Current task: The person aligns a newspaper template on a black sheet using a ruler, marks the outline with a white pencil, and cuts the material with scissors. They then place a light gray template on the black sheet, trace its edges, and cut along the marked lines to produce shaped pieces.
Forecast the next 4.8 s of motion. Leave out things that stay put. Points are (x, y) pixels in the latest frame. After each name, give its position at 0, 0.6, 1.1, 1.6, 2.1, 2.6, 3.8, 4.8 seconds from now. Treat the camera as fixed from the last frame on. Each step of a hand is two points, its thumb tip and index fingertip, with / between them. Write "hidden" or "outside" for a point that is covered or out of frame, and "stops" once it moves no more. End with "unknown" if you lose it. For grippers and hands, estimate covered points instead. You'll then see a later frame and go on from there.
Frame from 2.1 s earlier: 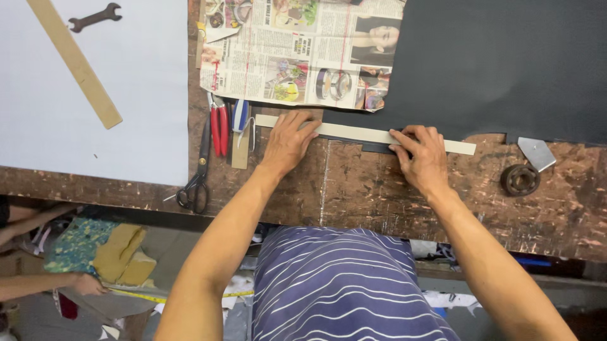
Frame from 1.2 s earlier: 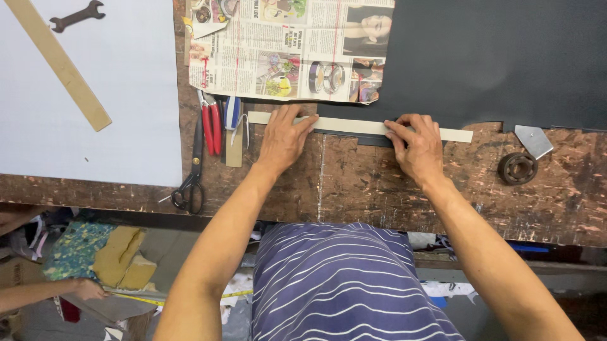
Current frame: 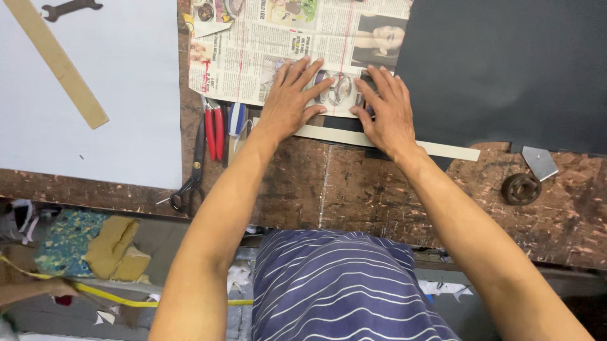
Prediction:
cream ruler strip: (363, 139) (363, 139) (363, 139) (363, 139) (359, 144) (363, 148) (374, 150) (374, 150)
newspaper template: (297, 51) (301, 57) (300, 62) (298, 62) (295, 63) (294, 69) (301, 68) (308, 65)
left hand: (324, 111)/(333, 79) (327, 117)/(339, 81) (325, 119)/(337, 80) (324, 121)/(338, 79) (321, 120)/(335, 79) (318, 122)/(332, 82) (324, 126)/(339, 86) (330, 134)/(344, 94)
right hand: (355, 110)/(357, 81) (352, 121)/(357, 88) (351, 124)/(355, 91) (348, 123)/(353, 90) (369, 148)/(368, 135) (369, 152)/(366, 141) (381, 153)/(369, 122) (386, 154)/(364, 130)

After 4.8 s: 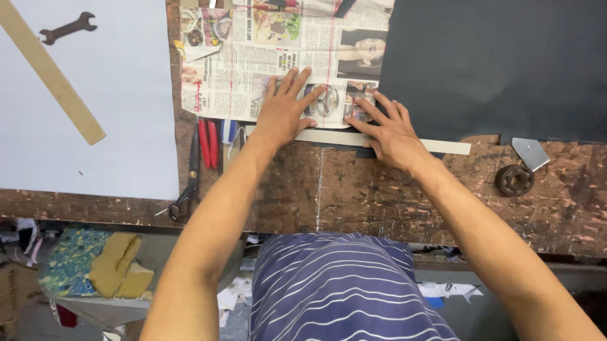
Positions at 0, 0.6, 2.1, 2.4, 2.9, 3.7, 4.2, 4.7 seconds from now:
newspaper template: (285, 57) (284, 49) (281, 62) (280, 64) (280, 63) (278, 62) (279, 53) (282, 43)
left hand: (314, 127)/(325, 86) (309, 129)/(321, 87) (311, 137)/(322, 88) (309, 139)/(322, 88) (309, 138)/(322, 89) (310, 136)/(318, 91) (319, 126)/(319, 86) (318, 128)/(324, 74)

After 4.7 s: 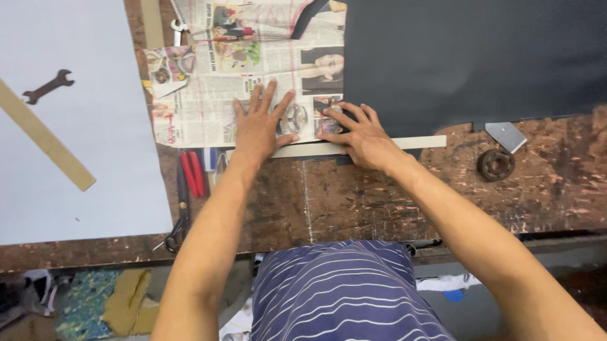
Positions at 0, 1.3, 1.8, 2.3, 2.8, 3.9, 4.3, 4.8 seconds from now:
newspaper template: (249, 68) (242, 62) (242, 62) (240, 51) (242, 49) (245, 47) stops
round metal bearing: (495, 164) (396, 114) (294, 102) stops
left hand: (295, 143)/(292, 92) (292, 140)/(272, 76) (289, 133)/(268, 71) (266, 46)/(273, 15) outside outside (293, 0)/outside outside
right hand: (347, 149)/(320, 136) (378, 137)/(401, 86) (286, 90)/(281, 54) outside outside outside outside outside

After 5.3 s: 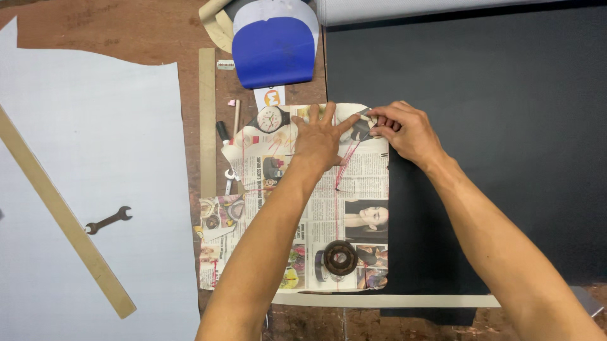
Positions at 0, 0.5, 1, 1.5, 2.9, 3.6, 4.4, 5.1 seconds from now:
left hand: (344, 168)/(359, 116) (357, 166)/(357, 115) (356, 164)/(358, 114) (355, 162)/(358, 115) (352, 158)/(356, 113) (345, 155)/(356, 114) (351, 142)/(370, 112) (359, 164)/(375, 116)
right hand: (371, 132)/(369, 114) (372, 129)/(371, 112) (373, 125)/(374, 112) (374, 126)/(378, 103) (369, 117)/(369, 112) (373, 111)/(375, 108) (372, 166)/(377, 134) (373, 165)/(377, 134)

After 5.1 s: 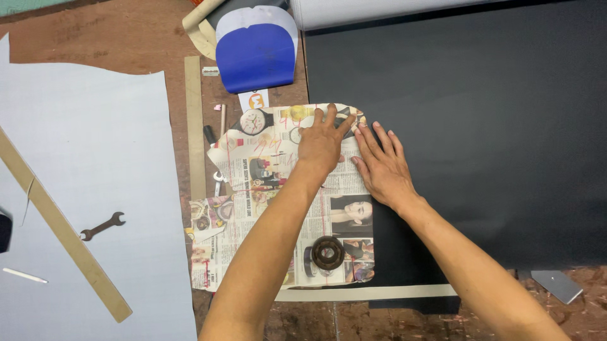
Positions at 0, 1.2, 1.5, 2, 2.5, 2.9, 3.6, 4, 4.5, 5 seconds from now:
flat silver metal plate: (557, 285) (557, 285) (558, 286) outside (382, 197) (364, 175) (352, 169) (352, 166) stops
left hand: (342, 161)/(355, 114) (342, 163)/(362, 119) (343, 164)/(363, 117) (341, 165)/(362, 118) (339, 166)/(361, 120) (337, 144)/(360, 118) (333, 160)/(360, 118) (339, 145)/(364, 113) (331, 289)/(331, 274) (340, 321)/(349, 298)
right hand: (354, 161)/(357, 131) (557, 302)/(585, 287) (560, 311)/(582, 290) outside (404, 236)/(401, 226) (380, 199)/(378, 193) (362, 202)/(359, 185) (362, 202)/(354, 187) (378, 232)/(371, 213) (386, 311)/(368, 297)

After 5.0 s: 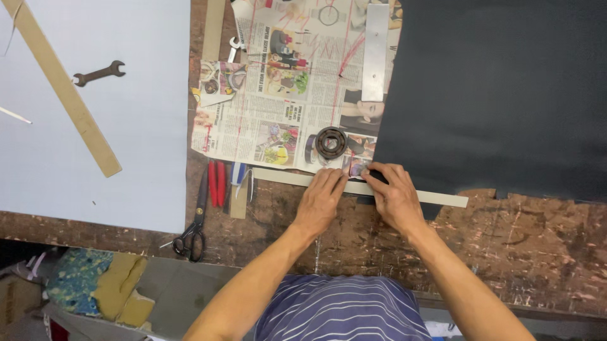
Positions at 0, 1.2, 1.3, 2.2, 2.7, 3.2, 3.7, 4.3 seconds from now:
white pencil: hidden hidden hidden hidden outside outside outside (372, 188)
left hand: (330, 196)/(344, 174) (328, 192)/(350, 171) (331, 193)/(350, 176) (352, 198)/(358, 176) (354, 202)/(356, 181) (361, 201)/(364, 181) (361, 200)/(359, 178) (356, 200)/(354, 179)
right hand: (376, 189)/(363, 174) (371, 194)/(364, 183) (371, 193)/(364, 183) (375, 197)/(364, 185) (418, 193)/(416, 178) outside outside (384, 159)/(380, 150)

